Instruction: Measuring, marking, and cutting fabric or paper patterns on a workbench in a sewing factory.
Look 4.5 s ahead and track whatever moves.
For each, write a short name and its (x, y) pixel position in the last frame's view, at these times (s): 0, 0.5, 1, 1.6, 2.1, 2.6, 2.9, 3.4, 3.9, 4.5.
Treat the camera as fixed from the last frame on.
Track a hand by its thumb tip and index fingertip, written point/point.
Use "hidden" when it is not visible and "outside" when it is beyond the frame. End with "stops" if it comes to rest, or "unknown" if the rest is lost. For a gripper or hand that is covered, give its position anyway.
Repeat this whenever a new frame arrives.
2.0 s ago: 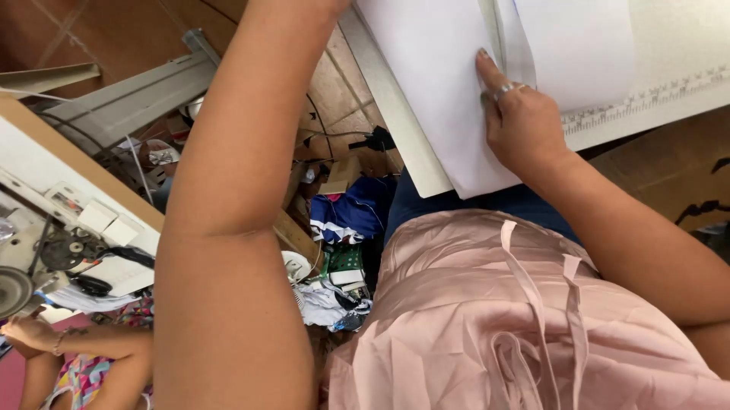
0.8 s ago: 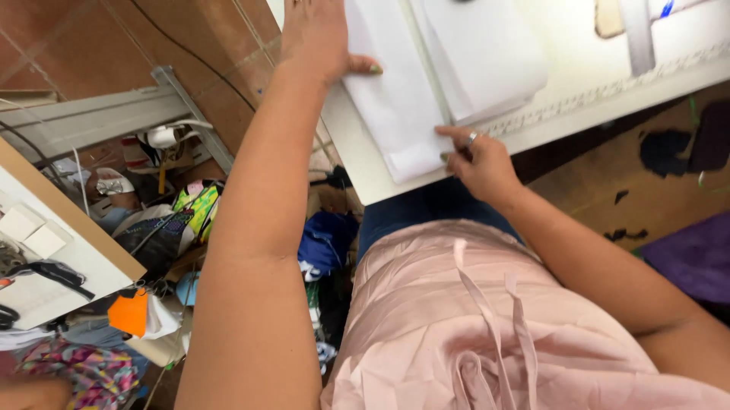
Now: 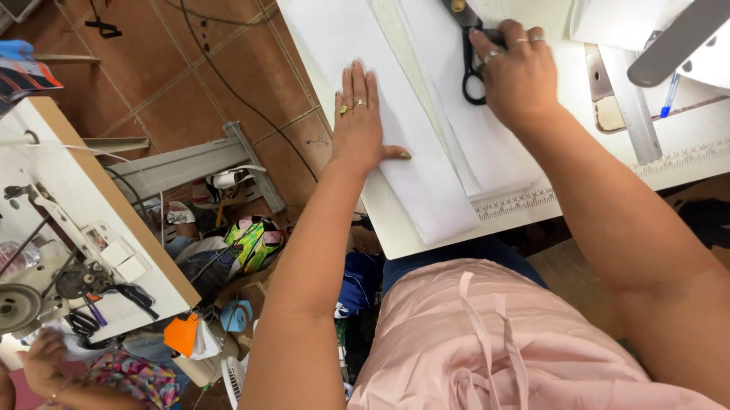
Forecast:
large folded white fabric piece: (485, 91) (528, 76) (541, 94) (541, 94) (541, 94) (540, 90) (530, 68) (410, 33) stops
black-handled scissors: (470, 34) (519, 43) (519, 43) (519, 43) (519, 43) (519, 8) (524, 2) outside outside outside
silver metal ruler: (627, 91) (627, 91) (627, 91) (634, 86) (647, 186) (461, 25) (449, 12) outside outside outside
blue ballpoint pen: (672, 89) (672, 89) (677, 72) (650, 88) (679, 220) (472, 52) outside outside (413, 27) (404, 35)
left hand: (409, 155)/(368, 72) (414, 161)/(373, 80) (417, 163)/(378, 83) (405, 179)/(376, 98) (398, 172)/(366, 91) (399, 151)/(363, 81) (398, 144)/(365, 68) (395, 156)/(364, 57) (397, 149)/(364, 56) (395, 120)/(356, 49)
right hand: (489, 62)/(477, 30) (574, 111)/(573, 106) (684, 85)/(691, 73) (635, 118)/(665, 95) (654, 240)/(656, 236) (494, 57)/(484, 16) outside outside (438, 9)/outside (425, 8)/(399, 10)

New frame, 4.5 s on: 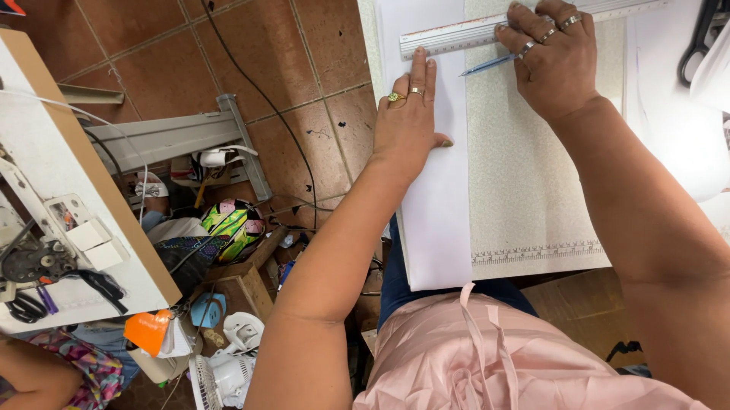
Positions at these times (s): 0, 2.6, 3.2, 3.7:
blue ballpoint pen: (496, 63) (532, 38) (516, 41) (514, 15)
left hand: (447, 144)/(429, 62) (452, 140)/(431, 47) (450, 140)/(425, 49) (451, 139)/(425, 51)
right hand: (527, 40)/(499, 35) (530, 5)/(514, 17) (515, 19)/(497, 22) outside/(472, 8)

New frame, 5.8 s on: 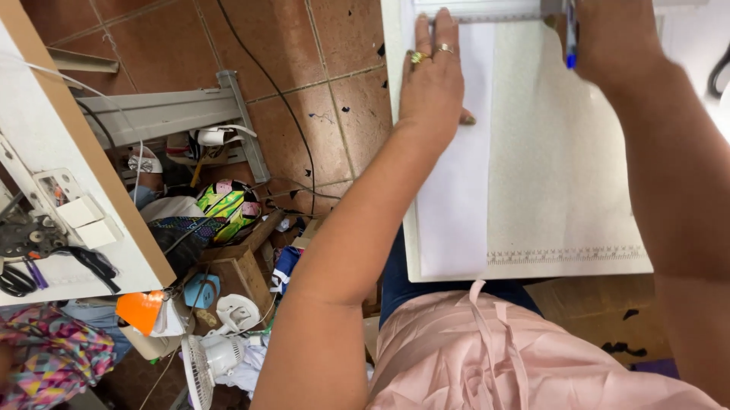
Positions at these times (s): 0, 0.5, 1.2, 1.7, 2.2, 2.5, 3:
silver metal ruler: (542, 8) (556, 61) (576, 136) (571, 133) (564, 133) stops
blue ballpoint pen: (570, 28) (663, 91) (549, 138) (548, 140) (540, 139) stops
left hand: (470, 125)/(448, 20) (472, 115)/(457, 37) (467, 108)/(438, 87) (454, 141)/(437, 62) (445, 146)/(440, 64) stops
right hand: (578, 24)/(582, 38) (666, 87)/(650, 86) (558, 138)/(533, 124) (564, 129)/(533, 122) (557, 129)/(526, 128) (556, 131)/(528, 132) (553, 136)/(523, 129)

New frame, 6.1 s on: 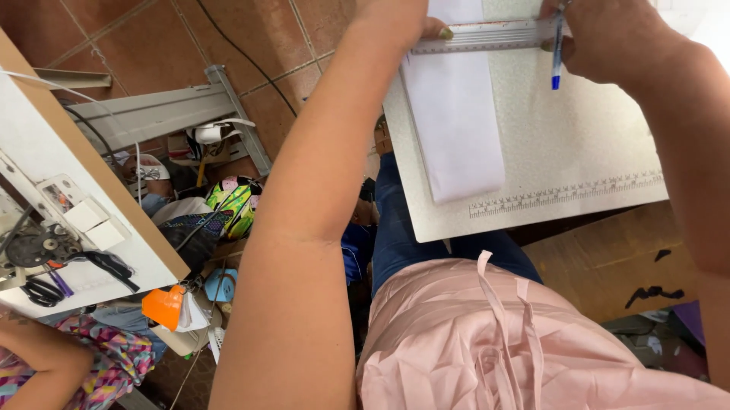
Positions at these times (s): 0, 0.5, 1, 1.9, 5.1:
silver metal ruler: (542, 33) (583, 117) (564, 131) (555, 136) (547, 135)
blue ballpoint pen: (558, 43) (588, 117) (538, 135) (524, 151) (570, 160)
right hand: (571, 44)/(549, 22) (586, 121)/(575, 101) (550, 135)/(525, 129) (531, 147)/(508, 143) (551, 141)/(539, 114)

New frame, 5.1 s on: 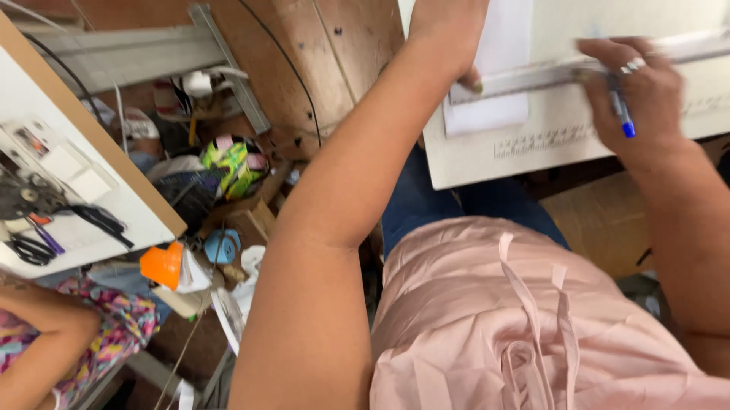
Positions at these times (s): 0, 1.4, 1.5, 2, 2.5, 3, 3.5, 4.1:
long folded white fabric strip: (500, 40) outside outside outside outside stops
silver metal ruler: (591, 68) (711, 131) (687, 95) outside outside outside outside outside
blue ballpoint pen: (616, 97) outside outside outside outside (652, 9) stops
left hand: (470, 91)/(459, 26) outside (467, 19)/outside (502, 32)/(505, 8) (493, 41)/outside outside outside outside
right hand: (594, 76)/(584, 43) outside (716, 173)/(727, 130) outside outside (595, 29)/outside (604, 30)/outside (606, 26)/outside

